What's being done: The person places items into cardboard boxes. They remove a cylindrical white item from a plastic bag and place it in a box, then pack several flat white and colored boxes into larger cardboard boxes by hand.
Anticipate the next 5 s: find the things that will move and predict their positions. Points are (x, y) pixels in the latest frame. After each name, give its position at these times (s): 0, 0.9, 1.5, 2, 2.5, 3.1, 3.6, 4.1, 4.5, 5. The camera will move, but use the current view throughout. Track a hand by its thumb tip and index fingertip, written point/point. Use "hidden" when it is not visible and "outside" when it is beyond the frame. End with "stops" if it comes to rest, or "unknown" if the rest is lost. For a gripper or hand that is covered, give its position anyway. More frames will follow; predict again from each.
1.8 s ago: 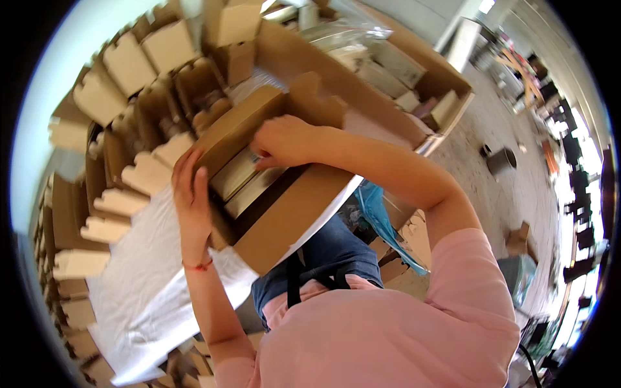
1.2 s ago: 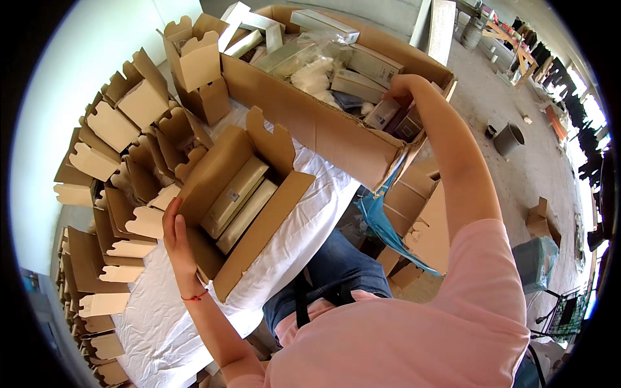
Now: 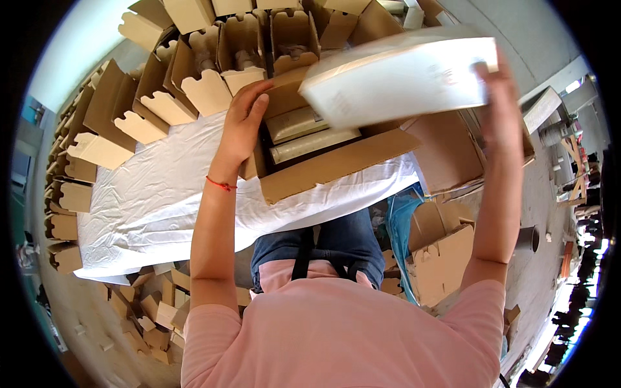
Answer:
tabbed cardboard carton: (320, 141) (331, 134) (335, 139) (330, 136) (326, 134) (324, 134) (327, 136) (328, 135) (333, 134) (328, 136)
large flat white box: (403, 80) (328, 146) (326, 152) (331, 146) stops
slim cream box with label: (507, 161) (507, 161) (507, 161) (509, 162) (491, 154) (478, 158) stops
pink and purple box: (493, 154) (493, 154) (493, 154) (493, 154) (481, 146) (469, 126) stops
silver-white box with gold edges: (482, 101) (482, 101) (482, 101) (482, 101) (482, 101) (478, 95) (474, 95) (476, 98) (502, 54) (456, 92)
left hand: (266, 97)/(270, 86) (274, 99)/(277, 86) (278, 104)/(281, 87) (264, 101)/(272, 85) (260, 100)/(265, 85) (260, 101)/(266, 85) (259, 105)/(266, 90) (263, 106)/(267, 92) (270, 102)/(275, 88) (261, 103)/(267, 87)
right hand: (475, 65)/(470, 41) (372, 137)/(363, 117) (360, 138)/(351, 115) (512, 169)/(517, 140) (491, 148)/(490, 132) (480, 124)/(482, 105) (484, 119)/(493, 112) (483, 111)/(494, 112) (530, 86)/(548, 86) (483, 114)/(481, 110)

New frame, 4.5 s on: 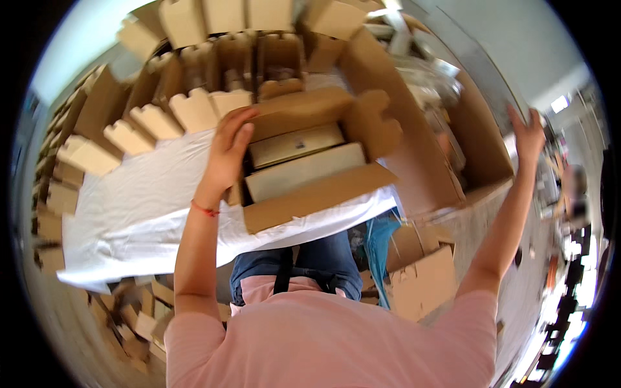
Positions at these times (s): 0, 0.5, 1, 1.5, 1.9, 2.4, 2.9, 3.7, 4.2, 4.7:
slim cream box with label: (453, 179) (453, 179) (443, 195) (463, 183) (482, 98) (285, 136) (288, 129) (303, 124) (297, 133) (298, 126)
silver-white box with gold edges: (480, 78) (434, 117) (447, 124) stops
glossy gold box with label: (404, 66) (404, 66) (404, 66) (404, 66) (404, 66) (404, 66) (404, 66) (404, 66) (382, 74) (396, 72)
left hand: (250, 128)/(256, 114) (242, 128)/(248, 112) (244, 131)/(250, 118) (245, 138)/(253, 120) (250, 129)/(256, 115) (238, 120)/(254, 114) (252, 122)/(254, 110) (268, 146)/(276, 104) (270, 152)/(274, 110) (265, 143)/(272, 106)
right hand: (508, 108)/(527, 106) (460, 136)/(459, 132) (449, 179)/(451, 187) (458, 187)/(467, 185) (519, 133)/(531, 115) (343, 136)/(333, 121) (336, 129)/(334, 118) (431, 57)/(434, 55) (385, 62)/(397, 63) (405, 42)/(411, 54)

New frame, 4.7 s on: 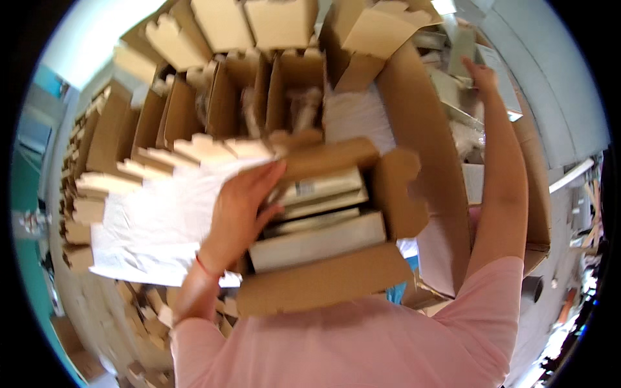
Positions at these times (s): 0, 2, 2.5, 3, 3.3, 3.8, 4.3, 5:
tabbed cardboard carton: (325, 225) (328, 194) (331, 192) (217, 196) (116, 247) (110, 255) stops
slim shiny gold box: (315, 221) (313, 222) (314, 230) (187, 236) (100, 264) (95, 270) (95, 270) hidden
large flat white box: (318, 242) (319, 246) (319, 254) (207, 246) (108, 257) hidden hidden hidden
slim cream box with label: (315, 188) (291, 205) (289, 213) (170, 226) (94, 270) (93, 277) (93, 277) hidden
deep tabbed cardboard carton: (109, 145) (109, 145) (109, 145) (109, 145) (109, 145) (109, 145) (113, 145) (56, 174)
left hand: (276, 206)/(283, 165) (279, 281)/(263, 245) (249, 267)/(249, 257) (151, 302)/(153, 294) (121, 319)/(123, 312) (124, 292)/(127, 284) (102, 152)/(82, 157) (44, 269)/(42, 263)
right hand: (462, 57)/(468, 72) (362, 167)/(352, 127) (367, 160)/(359, 137) (368, 154)/(353, 135) (367, 174)/(353, 155) (367, 177)/(353, 161) (369, 172)/(358, 162) (357, 178)/(350, 168)

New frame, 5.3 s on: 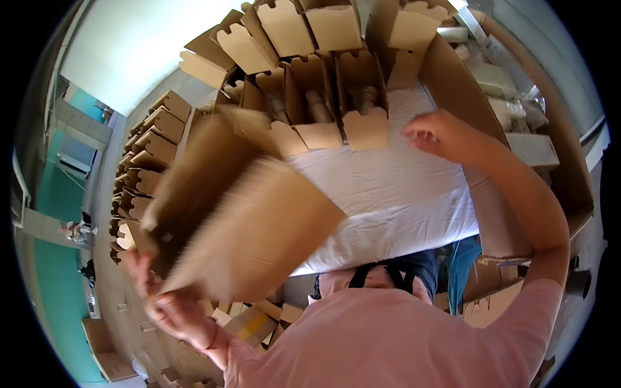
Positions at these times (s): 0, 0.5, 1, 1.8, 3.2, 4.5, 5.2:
silver-white box with gold edges: (532, 151) (532, 151) (532, 151) (532, 151) (520, 150) (379, 180) (374, 187)
deep tabbed cardboard carton: (238, 209) (361, 217) (362, 190) (364, 191) (381, 193) (389, 183) (377, 189)
left hand: (163, 302)/(163, 276) (321, 279)/(321, 278) (328, 279)/(331, 260) (274, 208)/(265, 180) (319, 196)/(311, 156) (316, 191)/(311, 151) (310, 190)/(309, 152)
right hand: (412, 142)/(405, 134) (401, 147)/(389, 124) (410, 116)/(415, 114) (412, 120)/(403, 115) (540, 136)/(548, 135) (434, 191)/(430, 156) (410, 163)/(416, 151)

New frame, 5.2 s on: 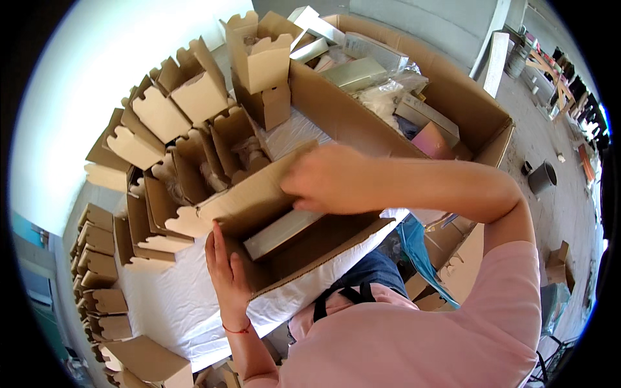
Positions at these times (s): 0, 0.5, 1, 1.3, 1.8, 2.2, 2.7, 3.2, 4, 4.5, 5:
glossy gold box with label: (353, 75) (350, 77) (356, 60) outside (298, 239) (302, 242) (297, 246) (300, 242) stops
flat white box with printed text: (375, 51) (375, 51) (375, 51) (375, 51) (375, 51) (375, 51) (375, 51) (375, 51) (369, 52) (291, 101) (276, 212)
right hand: (305, 195)/(305, 182) (373, 73)/(386, 72) (380, 48)/(379, 49) outside (348, 220)/(320, 191) (352, 228)/(332, 216) (336, 224)/(338, 219) (348, 79)/(352, 72) (385, 65)/(400, 57) (389, 67)/(365, 38) (337, 195)/(324, 170)

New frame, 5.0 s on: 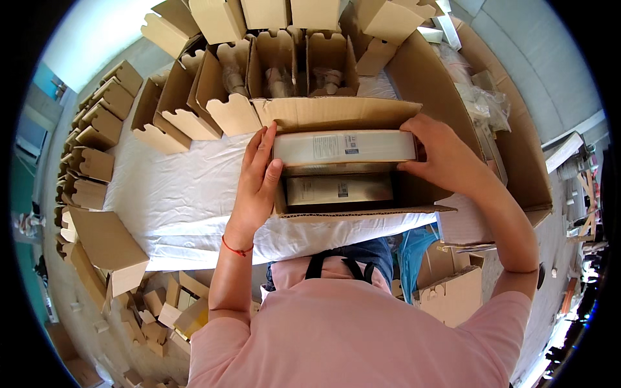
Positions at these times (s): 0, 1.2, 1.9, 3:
flat white box with printed text: (344, 147) (328, 155) (318, 168) (326, 134)
deep tabbed cardboard carton: (349, 160) (349, 176) (339, 189) (347, 157)
olive-gold metallic box: (427, 33) (427, 33) hidden (342, 163)
left hand: (279, 159)/(273, 127) (269, 172)/(273, 156) (261, 171)/(263, 160) (272, 159)/(281, 141)
right hand: (407, 166)/(408, 136) (445, 43)/(447, 43) (414, 6)/(413, 22) (398, 189)/(377, 150)

